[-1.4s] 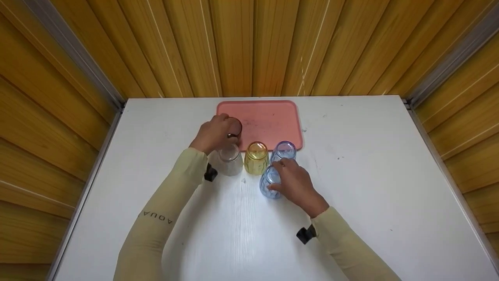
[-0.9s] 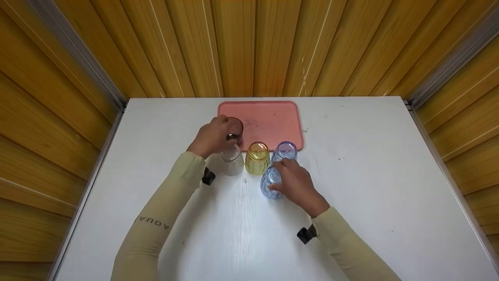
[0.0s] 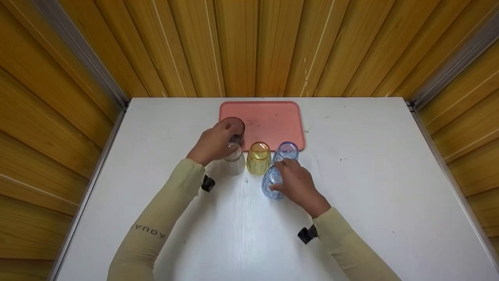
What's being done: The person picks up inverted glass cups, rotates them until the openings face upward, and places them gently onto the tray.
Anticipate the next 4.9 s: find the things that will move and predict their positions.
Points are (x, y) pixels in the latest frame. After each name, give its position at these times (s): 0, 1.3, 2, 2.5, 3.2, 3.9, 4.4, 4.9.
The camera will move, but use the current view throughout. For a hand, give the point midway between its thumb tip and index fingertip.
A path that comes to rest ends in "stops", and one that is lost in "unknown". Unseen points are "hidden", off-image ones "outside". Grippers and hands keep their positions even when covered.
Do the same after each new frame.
left hand: (242, 143) (244, 153) (246, 155) (245, 158) (241, 162) stops

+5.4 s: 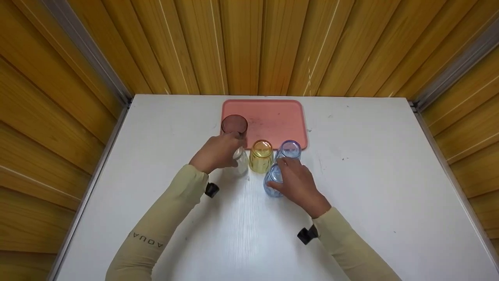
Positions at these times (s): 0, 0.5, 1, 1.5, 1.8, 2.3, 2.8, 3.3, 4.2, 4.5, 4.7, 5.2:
clear colorless glass cup: (238, 162) (238, 162) (241, 161) (244, 161) (245, 161) (249, 163) (255, 164) (260, 163) (261, 161) (262, 161) stops
left hand: (245, 160) (245, 161) (248, 161) (251, 162) (252, 162) (255, 163) (261, 162) (266, 160) (269, 159) (269, 159) (269, 161) (269, 166)
right hand: (277, 175) (272, 172) (269, 168) (267, 170) (265, 170) (262, 170) (264, 169) (266, 167) (267, 166) stops

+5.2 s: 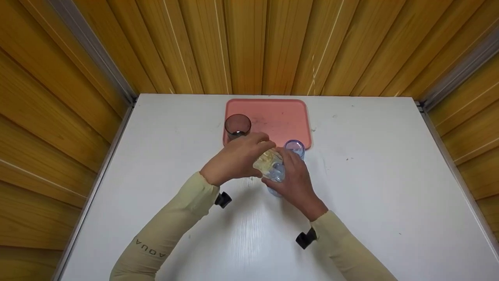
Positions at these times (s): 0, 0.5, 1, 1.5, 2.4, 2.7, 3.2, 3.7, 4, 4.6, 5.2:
right hand: (273, 165) (273, 166) (274, 166) (275, 167) (277, 167) (278, 168) (279, 168) (280, 169) (281, 168) (281, 167) (286, 160)

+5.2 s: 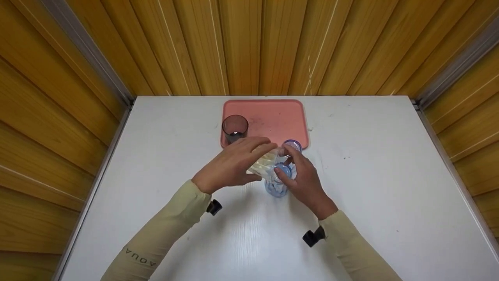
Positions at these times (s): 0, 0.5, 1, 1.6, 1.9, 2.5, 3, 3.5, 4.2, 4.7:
clear colorless glass cup: (268, 163) (270, 165) (272, 165) (274, 164) (275, 164) (275, 163) (274, 162) (271, 159) (272, 154) (274, 155)
left hand: (272, 167) (275, 169) (276, 169) (276, 168) (278, 168) (279, 168) (278, 167) (277, 164) (278, 158) (280, 158)
right hand: (283, 160) (284, 161) (286, 160) (287, 160) (288, 160) (291, 162) (289, 159) (293, 155) (280, 163) (281, 160)

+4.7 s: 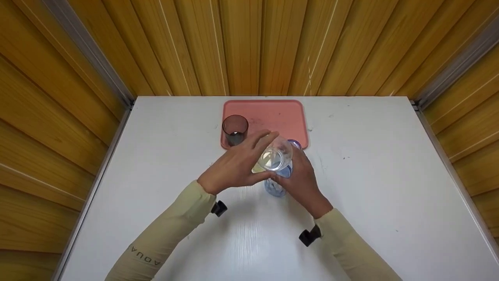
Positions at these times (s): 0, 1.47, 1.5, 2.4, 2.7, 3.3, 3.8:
clear colorless glass cup: (274, 155) (270, 156) (270, 156) (261, 143) (259, 138) (255, 128) (252, 120)
left hand: (280, 158) (281, 167) (280, 167) (270, 152) (269, 147) (269, 136) (264, 124)
right hand: (281, 160) (277, 162) (277, 162) (281, 172) (281, 174) stops

